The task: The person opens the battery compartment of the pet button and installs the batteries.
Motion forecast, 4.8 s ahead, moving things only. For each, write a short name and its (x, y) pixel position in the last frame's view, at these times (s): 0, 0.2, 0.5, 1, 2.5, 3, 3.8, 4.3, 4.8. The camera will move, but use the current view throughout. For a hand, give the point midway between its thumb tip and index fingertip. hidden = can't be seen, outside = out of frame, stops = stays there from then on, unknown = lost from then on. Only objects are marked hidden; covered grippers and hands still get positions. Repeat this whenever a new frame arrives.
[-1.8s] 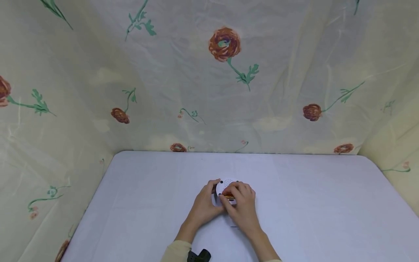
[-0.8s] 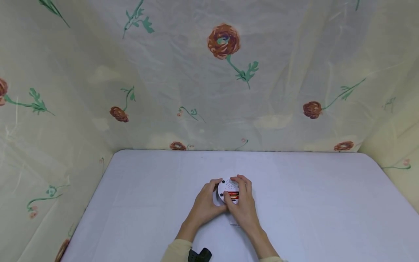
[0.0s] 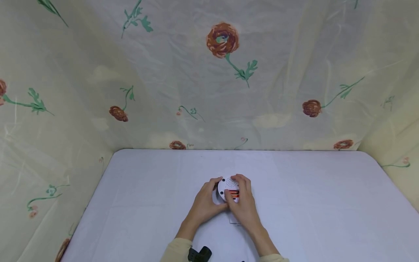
white battery cover: (234, 219) (234, 219) (234, 219) (234, 219) (241, 216) (240, 213) (238, 205) (239, 202) (235, 198)
right hand: (235, 180) (237, 180) (245, 190) (244, 209) (248, 211) (247, 209) (246, 202) (246, 199) (243, 195)

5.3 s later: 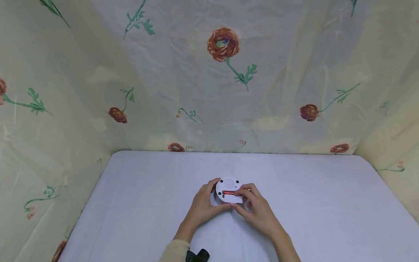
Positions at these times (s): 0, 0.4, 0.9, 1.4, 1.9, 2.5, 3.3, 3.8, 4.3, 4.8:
right hand: (240, 197) (240, 196) (238, 194) (237, 194) (237, 192) (238, 191) (241, 184) stops

